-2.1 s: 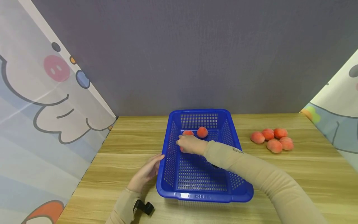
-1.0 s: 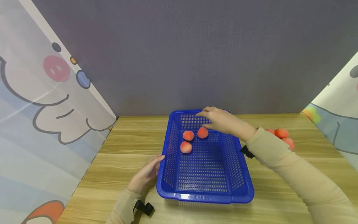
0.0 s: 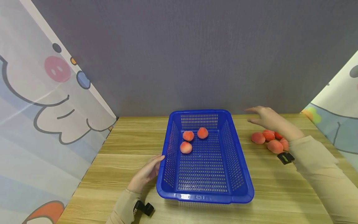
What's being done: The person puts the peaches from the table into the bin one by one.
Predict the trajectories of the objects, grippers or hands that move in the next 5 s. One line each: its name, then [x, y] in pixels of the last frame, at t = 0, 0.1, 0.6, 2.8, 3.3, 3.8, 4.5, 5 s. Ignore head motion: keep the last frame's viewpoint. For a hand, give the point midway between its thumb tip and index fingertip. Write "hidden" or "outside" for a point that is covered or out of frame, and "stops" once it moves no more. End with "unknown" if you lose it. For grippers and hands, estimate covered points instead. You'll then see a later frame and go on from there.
peach: [258, 138] [258, 138] [258, 138] hidden hidden [256, 132] [254, 123] [250, 117]
right hand: [250, 115] [253, 117] [256, 123] unknown

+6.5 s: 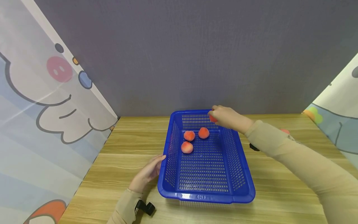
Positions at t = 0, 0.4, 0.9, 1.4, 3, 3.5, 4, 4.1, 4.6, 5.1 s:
peach: [214, 118] [206, 125] [202, 134] [201, 140] hidden hidden hidden hidden [204, 145] [204, 145]
right hand: [214, 121] [207, 128] [204, 138] [202, 144] unknown

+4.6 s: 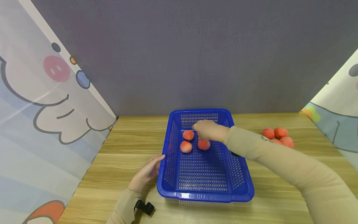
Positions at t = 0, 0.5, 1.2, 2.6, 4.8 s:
right hand: [199, 136] [210, 119] [241, 108] [267, 126] unknown

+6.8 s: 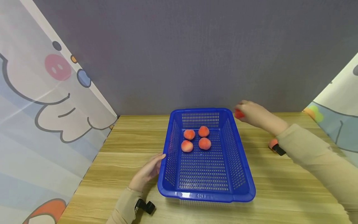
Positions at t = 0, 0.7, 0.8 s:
peach: [239, 113] [219, 114] [216, 116]
right hand: [239, 115] [218, 115] [216, 116]

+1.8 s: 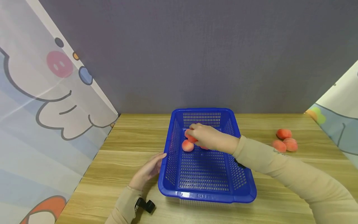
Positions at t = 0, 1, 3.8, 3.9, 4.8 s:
peach: [192, 138] [184, 155] hidden [184, 158] [185, 157]
right hand: [191, 142] [182, 159] unknown

